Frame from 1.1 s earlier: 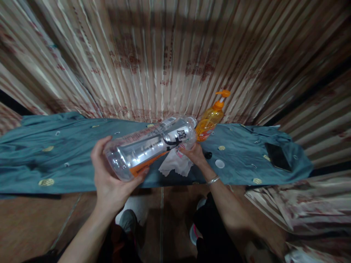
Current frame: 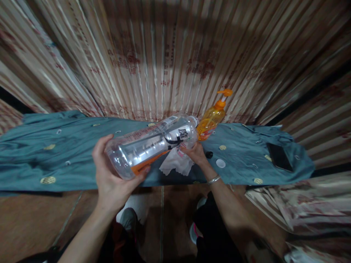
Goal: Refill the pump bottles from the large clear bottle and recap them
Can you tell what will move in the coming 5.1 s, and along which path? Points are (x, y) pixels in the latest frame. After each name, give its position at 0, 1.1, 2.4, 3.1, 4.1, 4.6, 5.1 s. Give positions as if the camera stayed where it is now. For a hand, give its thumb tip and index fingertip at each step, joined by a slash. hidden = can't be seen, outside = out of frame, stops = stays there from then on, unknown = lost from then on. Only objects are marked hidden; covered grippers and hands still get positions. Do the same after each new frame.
left hand: (150, 165)/(113, 133) (150, 165)/(114, 134) (151, 165)/(114, 136) (149, 165)/(113, 138) (146, 170)/(117, 148) (147, 170)/(115, 146) (146, 171)/(112, 146)

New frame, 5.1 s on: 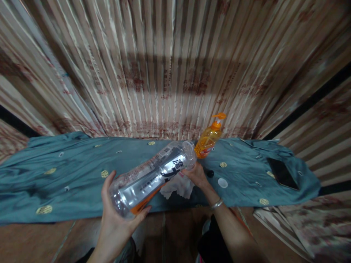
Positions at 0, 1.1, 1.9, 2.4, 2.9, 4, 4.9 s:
left hand: (147, 198)/(115, 172) (147, 203)/(116, 173) (148, 202)/(122, 176) (148, 203)/(123, 175) (146, 203)/(121, 176) (146, 203)/(120, 174) (147, 204)/(118, 170)

